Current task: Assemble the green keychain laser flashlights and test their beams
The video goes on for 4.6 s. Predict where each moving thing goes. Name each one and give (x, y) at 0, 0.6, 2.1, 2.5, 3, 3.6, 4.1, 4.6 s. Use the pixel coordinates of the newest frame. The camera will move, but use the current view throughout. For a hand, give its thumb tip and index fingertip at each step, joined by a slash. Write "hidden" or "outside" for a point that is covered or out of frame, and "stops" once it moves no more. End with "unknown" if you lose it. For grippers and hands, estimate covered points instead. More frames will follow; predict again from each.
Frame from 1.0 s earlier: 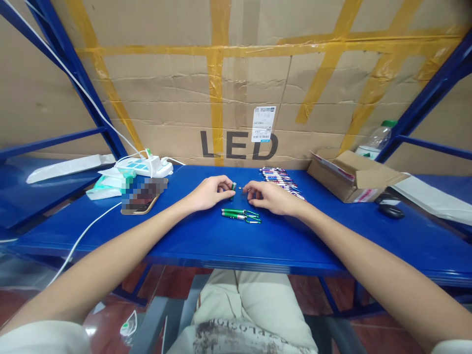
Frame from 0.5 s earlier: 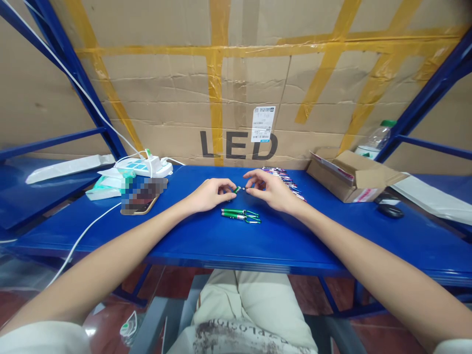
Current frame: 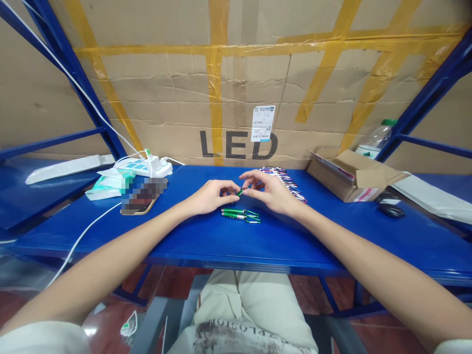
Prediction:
green flashlight barrel: (239, 193) (239, 188) (224, 175) (223, 175) (226, 178) stops
left hand: (240, 198)/(241, 195) (238, 191)/(242, 188) (222, 179)/(222, 177) (223, 180)/(221, 177) (226, 183)/(224, 180) stops
right hand: (243, 191)/(239, 180) (248, 184)/(243, 177) (244, 198)/(235, 199) (247, 200)/(240, 195) (246, 189)/(238, 180) (249, 192)/(242, 190) (251, 195)/(241, 191) (247, 192)/(234, 186)

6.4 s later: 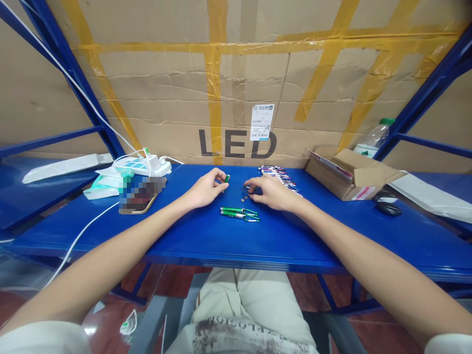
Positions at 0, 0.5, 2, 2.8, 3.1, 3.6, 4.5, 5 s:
green flashlight barrel: (227, 179) (230, 184) (235, 186) (235, 186) (236, 189) (236, 189) (233, 184) (233, 184)
silver button battery: (246, 197) (246, 197) (246, 197) (245, 196) (241, 187) (240, 188) hidden hidden
left hand: (228, 184)/(225, 180) (234, 190)/(230, 185) (238, 188)/(238, 186) (237, 191)/(235, 187) (238, 194)/(237, 190) (239, 193)/(238, 190) (234, 188)/(234, 184) (233, 190)/(233, 185)
right hand: (252, 195)/(243, 188) (250, 193)/(240, 185) (249, 182)/(241, 167) (247, 193)/(237, 173) (245, 185)/(238, 164) (243, 187)/(236, 166) (244, 201)/(232, 184) (246, 201)/(233, 184)

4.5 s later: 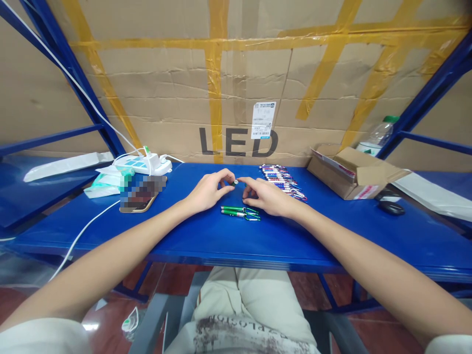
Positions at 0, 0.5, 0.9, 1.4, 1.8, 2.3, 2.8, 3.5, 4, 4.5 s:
silver button battery: (243, 200) (244, 200) (241, 187) (240, 187) hidden hidden hidden hidden hidden hidden
left hand: (234, 187)/(235, 182) (234, 188)/(234, 184) (240, 194)/(238, 190) (241, 195)/(239, 191) (241, 193)/(239, 189) (235, 188)/(233, 184) (237, 189)/(236, 184) (237, 189)/(237, 185) (240, 192)/(240, 189) (240, 192)/(240, 190)
right hand: (245, 200)/(233, 183) (246, 200)/(234, 183) (245, 186)/(238, 165) (243, 187)/(235, 166) (243, 188)/(232, 166) (247, 187)/(237, 172) (255, 189)/(249, 184) (252, 189)/(249, 192) (246, 183)/(241, 181) (246, 182)/(240, 180)

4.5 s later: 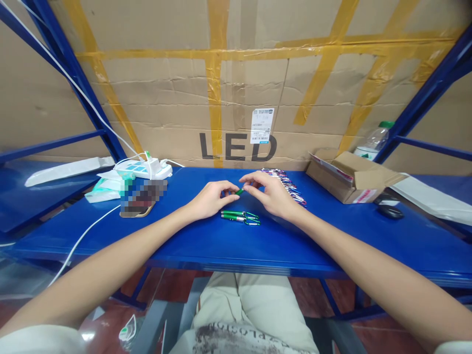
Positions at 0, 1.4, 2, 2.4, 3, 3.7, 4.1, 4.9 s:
right hand: (245, 186)/(240, 184) (244, 190)/(243, 185) (243, 188)/(247, 187) (241, 190)/(248, 186) (242, 192)/(248, 186) (244, 188)/(245, 188) stops

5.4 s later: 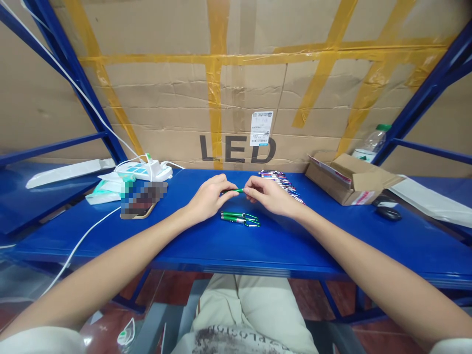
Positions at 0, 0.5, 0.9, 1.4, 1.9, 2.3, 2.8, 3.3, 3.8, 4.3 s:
right hand: (243, 190)/(247, 195) (244, 190)/(247, 196) (244, 193)/(247, 198) (242, 193)/(248, 198) (243, 188)/(247, 191) (245, 190)/(247, 194) (252, 190)/(247, 188) (252, 195)/(251, 195) stops

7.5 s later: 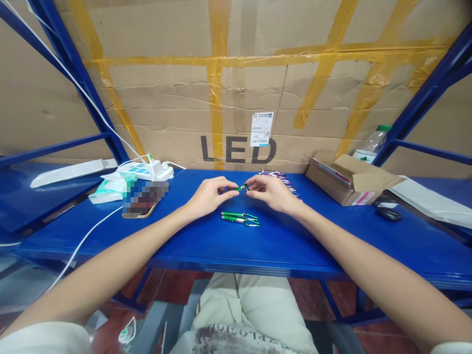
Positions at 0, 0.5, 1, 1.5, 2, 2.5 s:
green flashlight barrel: (238, 188) (239, 190) (239, 192) (238, 191) (237, 187) (240, 205)
green end cap with keychain clip: (246, 187) (245, 186) (245, 188) (244, 189) (245, 188) (248, 205)
left hand: (239, 192)/(239, 189) (241, 194)/(239, 190) (241, 195)/(239, 192) (241, 195)/(238, 191) (236, 189)/(237, 188) (240, 204)/(237, 205)
right hand: (246, 193)/(245, 188) (244, 193)/(246, 187) (243, 194)/(247, 189) (242, 195)/(247, 190) (245, 193)/(244, 191) (252, 208)/(246, 208)

